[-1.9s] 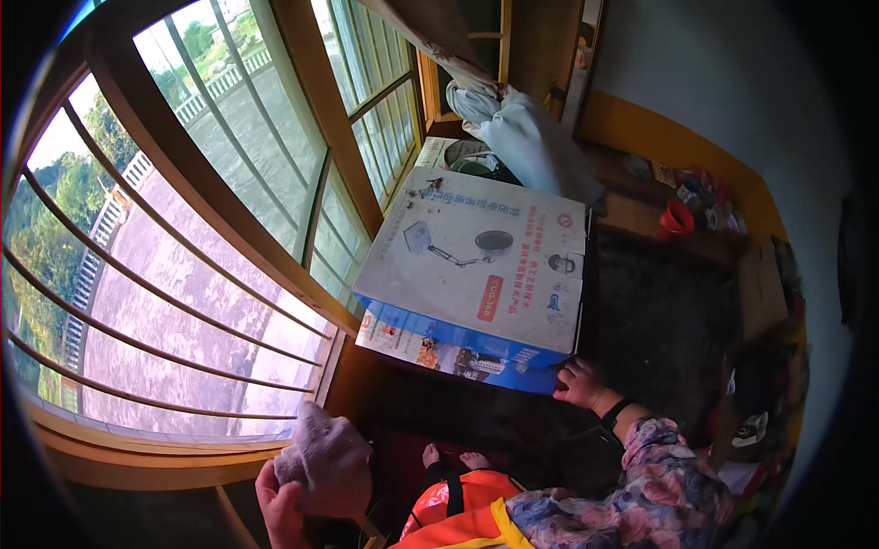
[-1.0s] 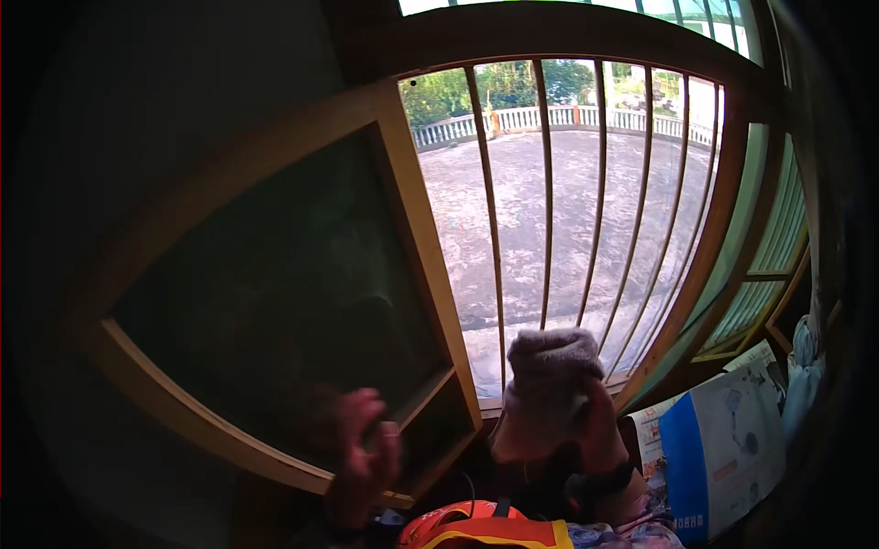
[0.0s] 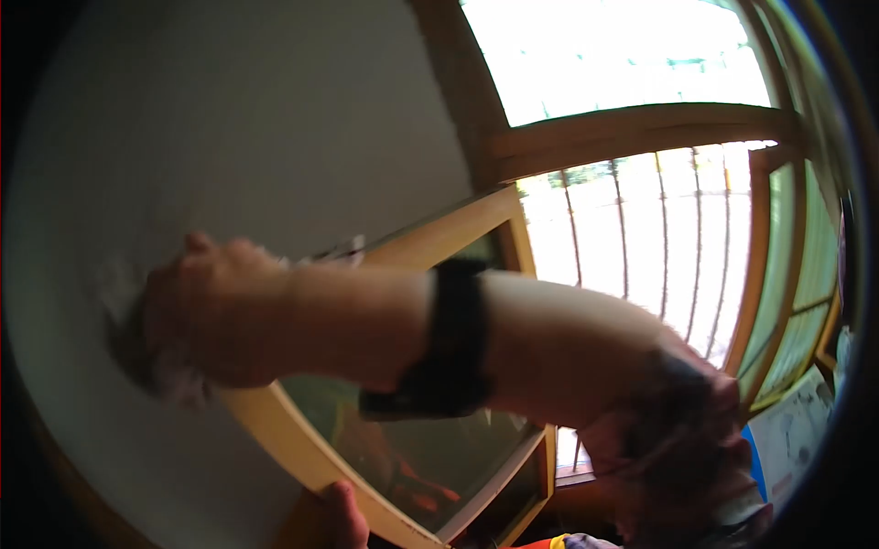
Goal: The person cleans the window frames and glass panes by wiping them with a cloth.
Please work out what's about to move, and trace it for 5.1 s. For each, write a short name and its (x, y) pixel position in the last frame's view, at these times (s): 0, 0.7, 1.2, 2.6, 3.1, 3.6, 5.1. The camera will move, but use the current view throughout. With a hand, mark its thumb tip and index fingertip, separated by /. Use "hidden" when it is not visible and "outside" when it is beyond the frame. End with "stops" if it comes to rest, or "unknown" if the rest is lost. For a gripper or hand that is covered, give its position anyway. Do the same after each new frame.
grey-pink cleaning cloth: (148, 336) (480, 211) (675, 328) (578, 186) (557, 196) (537, 206) (558, 335)
wood-framed glass window sash: (405, 432) (408, 385) (411, 383) hidden hidden hidden (384, 376)
right hand: (196, 344)/(180, 339) (472, 192)/(473, 183) (666, 291)/(655, 283) (576, 171)/(567, 160) unknown

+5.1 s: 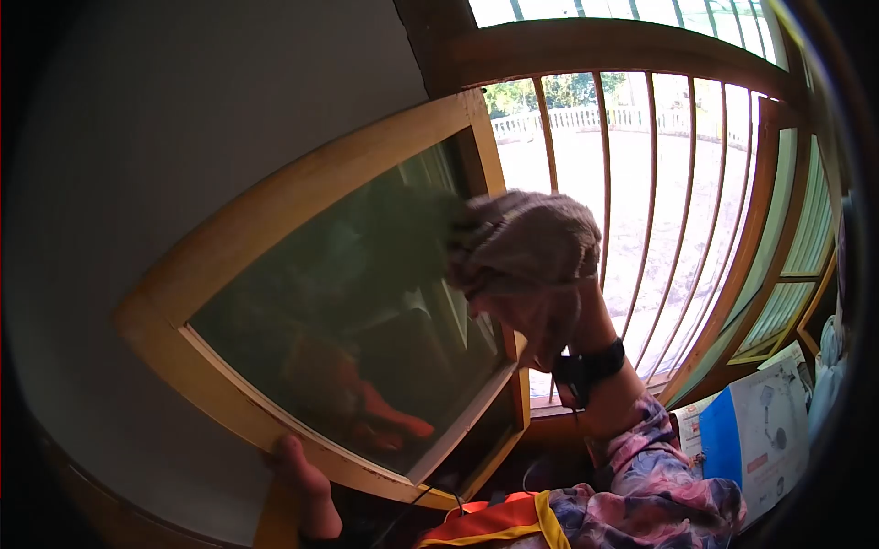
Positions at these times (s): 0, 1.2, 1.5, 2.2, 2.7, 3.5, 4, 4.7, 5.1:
grey-pink cleaning cloth: (525, 261) (468, 196) (358, 290) (456, 291) (383, 426) (485, 402) (487, 394) (423, 477) (483, 417)
wood-framed glass window sash: (350, 302) (334, 302) (309, 320) (329, 283) (366, 280) (361, 315) (358, 336) (367, 358) (355, 360)
left hand: (280, 438)/(271, 421) (263, 467)/(262, 429) (268, 479)/(269, 435) (237, 457)/(234, 418) (239, 452)/(234, 422) unknown
right hand: (517, 242)/(503, 227) (425, 193)/(436, 159) (302, 345)/(301, 289) (423, 307)/(421, 276) (367, 429)/(353, 396) (454, 433)/(456, 423) (488, 416)/(480, 403) (420, 495)/(404, 484) (478, 423)/(468, 416)

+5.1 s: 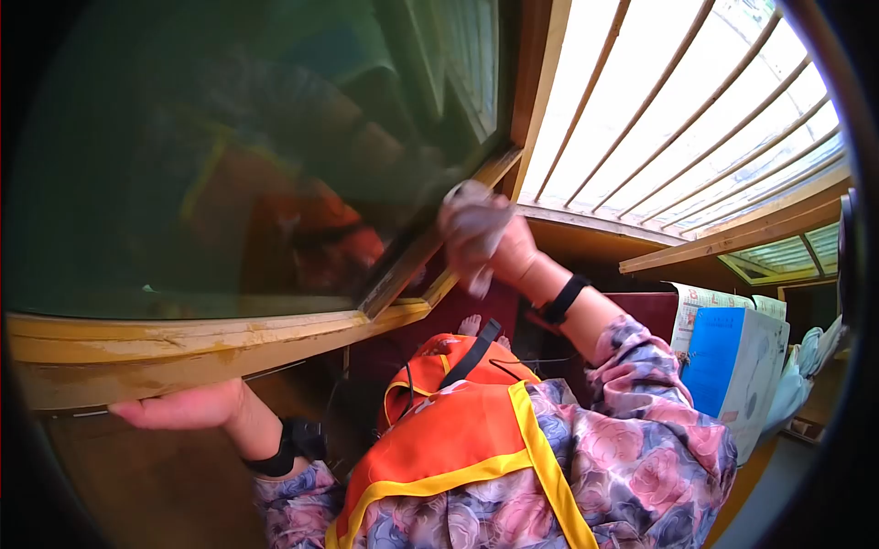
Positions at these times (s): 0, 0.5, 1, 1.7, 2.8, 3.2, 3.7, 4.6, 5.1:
grey-pink cleaning cloth: (474, 231) (419, 288) (448, 264) (545, 282) (356, 284) (483, 159) (328, 210) (103, 180) (235, 365)
wood-framed glass window sash: (261, 148) (226, 161) (197, 142) (213, 148) (220, 72) (240, 70) (261, 18) outside (98, 110)
right hand: (466, 240)/(453, 228) (399, 325)/(382, 310) (465, 255)/(430, 242) (540, 298)/(554, 263) (317, 352)/(302, 323) (455, 151)/(478, 130) (321, 203)/(308, 153) (148, 361)/(89, 353) (241, 395)/(201, 367)

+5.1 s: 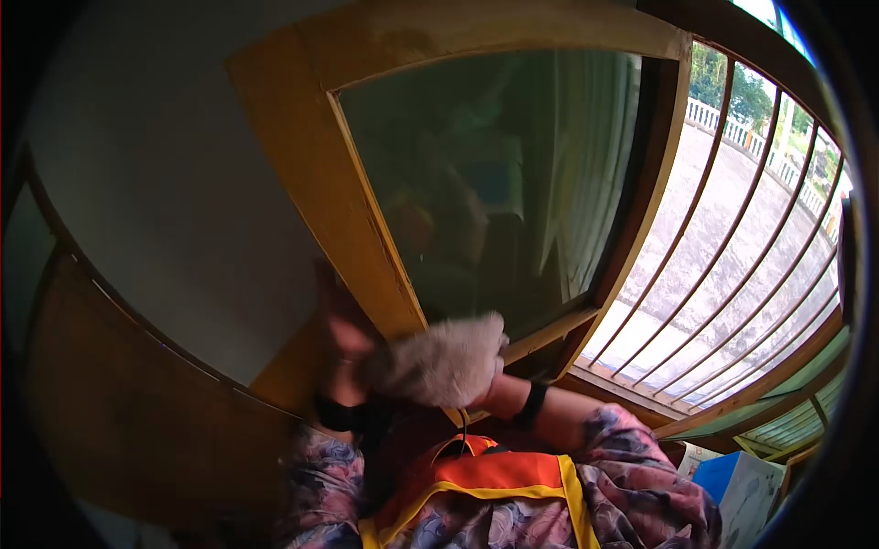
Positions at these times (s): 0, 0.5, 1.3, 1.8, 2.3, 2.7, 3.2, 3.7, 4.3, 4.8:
grey-pink cleaning cloth: (439, 361) (402, 187) (439, 376) (540, 146) (681, 103) (675, 196) (666, 298) (662, 156) (498, 260) (601, 307)
wood-framed glass window sash: (488, 192) (503, 198) (480, 198) (550, 227) (525, 216) (528, 240) (528, 199) (507, 213) (537, 188) (528, 196)
left hand: (312, 274)/(358, 244) (301, 261)/(331, 245) (341, 292)/(365, 277) (414, 336)/(422, 303) (442, 386)/(426, 311) (388, 342)/(403, 309) (375, 329)/(390, 298) (368, 334)/(395, 300) (392, 301)/(414, 282) (381, 348)/(403, 311)
right hand: (429, 381)/(405, 353) (283, 236)/(260, 192) (432, 377)/(419, 365) (570, 142)/(563, 114) (659, 118)/(659, 102) (672, 183)/(645, 169) (680, 270)/(691, 254) (643, 165)/(701, 133) (491, 318)/(473, 301) (584, 310)/(607, 297)

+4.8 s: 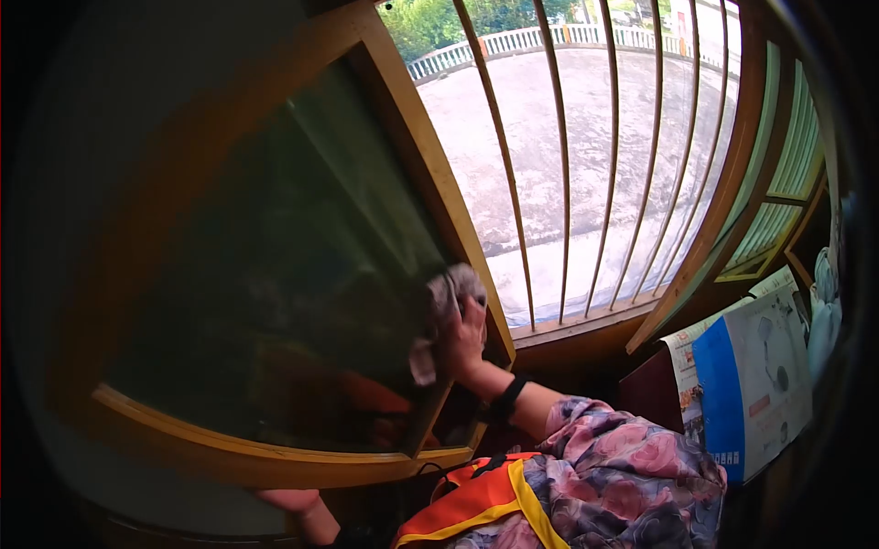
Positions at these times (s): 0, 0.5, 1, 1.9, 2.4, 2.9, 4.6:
grey-pink cleaning cloth: (446, 305) (343, 405) (485, 389) (682, 406) (643, 457) (520, 197) (663, 297)
wood-framed glass window sash: (282, 268) (296, 279) (352, 317) (612, 373) (622, 192) (619, 172) (622, 145)
left hand: (241, 475)/(240, 437) (243, 489)/(246, 449) (311, 523)/(320, 479) (638, 461)/(638, 406) (623, 457)/(658, 433) (596, 312)/(619, 258) (661, 295)/(680, 270)
right hand: (433, 318)/(444, 292) (357, 448)/(331, 441) (486, 415)/(475, 394) (704, 402)/(694, 391) (651, 514)/(661, 470) (786, 280)/(770, 248) (783, 230)/(757, 216)

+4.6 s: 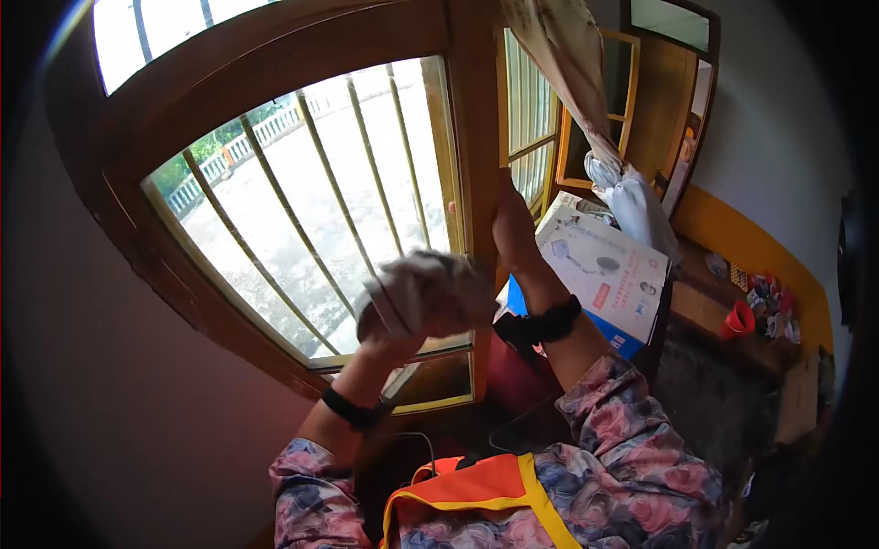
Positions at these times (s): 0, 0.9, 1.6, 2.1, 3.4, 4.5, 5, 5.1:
grey-pink cleaning cloth: (426, 295) (320, 283) (182, 217) (280, 352) (178, 235) (302, 373) (422, 385) (341, 391)
wood-framed glass window sash: (330, 206) (331, 223) (367, 213) (345, 215) (370, 227) (374, 255) (376, 263) (372, 262)
left hand: (424, 295)/(425, 268) (286, 283)/(287, 269) (225, 212)/(173, 196) (294, 355)/(259, 347) (200, 232)/(151, 217) (314, 365)/(292, 361) (431, 383)/(386, 373) (352, 383)/(326, 374)
right hand: (498, 178)/(473, 184) (509, 191)/(485, 193) (524, 193)/(513, 173) (518, 192)/(516, 173) (519, 190)/(509, 174) (518, 190)/(499, 178) (520, 190)/(500, 174) (519, 186)/(500, 171)

